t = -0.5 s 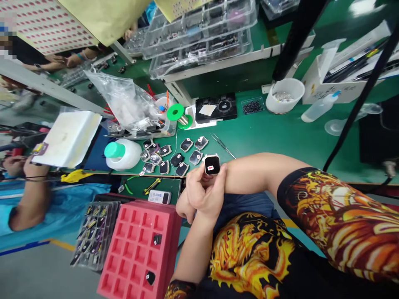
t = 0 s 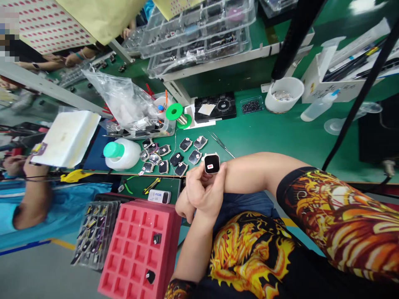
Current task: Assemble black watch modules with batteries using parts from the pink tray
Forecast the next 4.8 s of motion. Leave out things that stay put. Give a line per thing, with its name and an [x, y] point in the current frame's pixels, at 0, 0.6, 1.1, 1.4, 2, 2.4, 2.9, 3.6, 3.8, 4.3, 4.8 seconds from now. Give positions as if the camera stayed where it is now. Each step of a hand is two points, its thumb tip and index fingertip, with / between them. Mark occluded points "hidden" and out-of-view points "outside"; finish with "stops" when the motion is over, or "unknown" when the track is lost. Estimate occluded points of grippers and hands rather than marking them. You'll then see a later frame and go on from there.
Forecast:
black square watch module with sticker: [212, 164] [212, 163] [212, 163] [212, 163] [214, 163] [184, 146] [177, 134] [179, 134] [185, 133] stops
left hand: [221, 168]/[206, 160] [229, 168]/[209, 159] [228, 168]/[210, 159] [222, 166]/[205, 161] [218, 167]/[205, 162] [195, 148]/[175, 147] [188, 135]/[171, 135] [189, 136]/[172, 130] [194, 138]/[178, 126] [196, 138]/[184, 125] [195, 138]/[182, 125]
right hand: [214, 161]/[200, 171] [224, 166]/[205, 164] [219, 164]/[202, 162] [218, 162]/[202, 162] [221, 164]/[203, 165] [162, 231]/[164, 224] [156, 208]/[158, 209] stops

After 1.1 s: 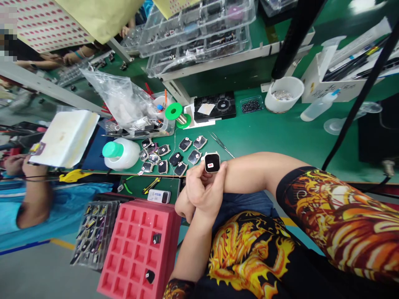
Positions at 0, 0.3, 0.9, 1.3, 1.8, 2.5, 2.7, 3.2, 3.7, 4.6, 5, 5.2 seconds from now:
black square watch module with sticker: [212, 163] [212, 163] [214, 163] [183, 146] [176, 134] [178, 133] [184, 132] [187, 133] [186, 132] [181, 131] [183, 133] [182, 135]
left hand: [228, 168]/[209, 158] [222, 166]/[204, 161] [218, 167]/[204, 162] [194, 148]/[174, 147] [187, 135]/[170, 135] [189, 136]/[171, 130] [193, 138]/[177, 126] [195, 138]/[184, 125] [194, 138]/[181, 125] [188, 135]/[175, 121] [192, 136]/[181, 126] [192, 142]/[184, 129]
right hand: [219, 164]/[202, 162] [218, 162]/[202, 162] [221, 164]/[203, 165] [162, 231]/[164, 224] [155, 208]/[158, 209] [159, 208]/[159, 210] [158, 206]/[159, 209] [157, 207]/[159, 209] [157, 208]/[159, 209] [158, 201]/[157, 205] [159, 200]/[156, 207] [160, 202]/[159, 205]

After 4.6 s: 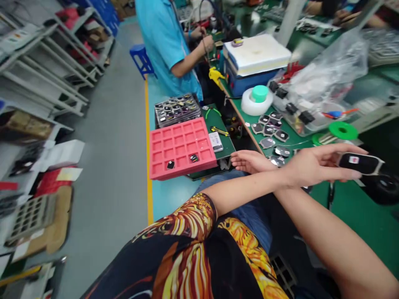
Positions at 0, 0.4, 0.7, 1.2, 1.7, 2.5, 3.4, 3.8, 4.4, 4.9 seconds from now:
black square watch module with sticker: [360, 164] [360, 167] [364, 169] [332, 157] [303, 129] [202, 103] [205, 95] stops
left hand: [364, 174]/[374, 154] [365, 179]/[370, 163] [369, 186]/[373, 169] [339, 172]/[349, 155] [291, 130]/[305, 119] [199, 102]/[201, 102] [202, 95]/[206, 92] [201, 95]/[206, 92] [203, 97]/[208, 94] [206, 96]/[210, 94]
right hand: [236, 153]/[233, 154] [237, 154]/[233, 155] [237, 156]/[233, 156] [230, 158]/[230, 160] [233, 156]/[234, 159] [231, 161]/[229, 163] stops

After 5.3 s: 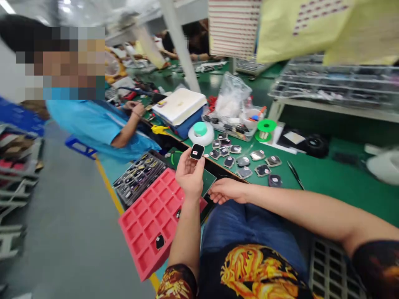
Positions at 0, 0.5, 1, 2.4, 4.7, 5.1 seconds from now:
black square watch module with sticker: [197, 152] [220, 150] [219, 150] [199, 177] [245, 145] [179, 175]
black square watch module with sticker: [178, 213] [178, 213] [178, 213] hidden hidden [212, 182]
left hand: [203, 158]/[191, 149] [228, 155]/[214, 148] [227, 155]/[214, 148] [208, 181]/[195, 175] [251, 154]/[246, 142] [177, 177]/[180, 174]
right hand: [210, 192]/[209, 195] [217, 189]/[213, 191] [216, 190]/[213, 191] [209, 186]/[207, 184] [212, 186]/[213, 191] [210, 186]/[211, 189]

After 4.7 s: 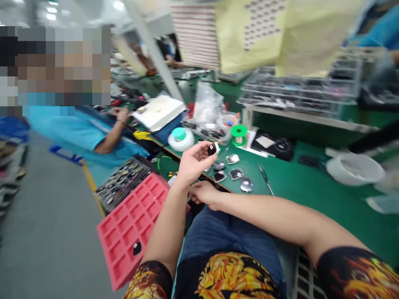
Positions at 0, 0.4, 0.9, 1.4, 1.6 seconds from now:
black square watch module with sticker: [213, 149] [156, 180] [158, 184] [167, 186] [170, 187]
black square watch module with sticker: hidden [183, 190] [185, 188] [175, 178] [169, 179]
left hand: [217, 157]/[215, 146] [153, 181]/[157, 178] [155, 188]/[159, 186] [167, 193]/[170, 182] [169, 194]/[173, 183]
right hand: [187, 189]/[188, 194] [186, 189]/[187, 192] [189, 189]/[190, 192] [180, 178]/[182, 181] [175, 178]/[176, 181]

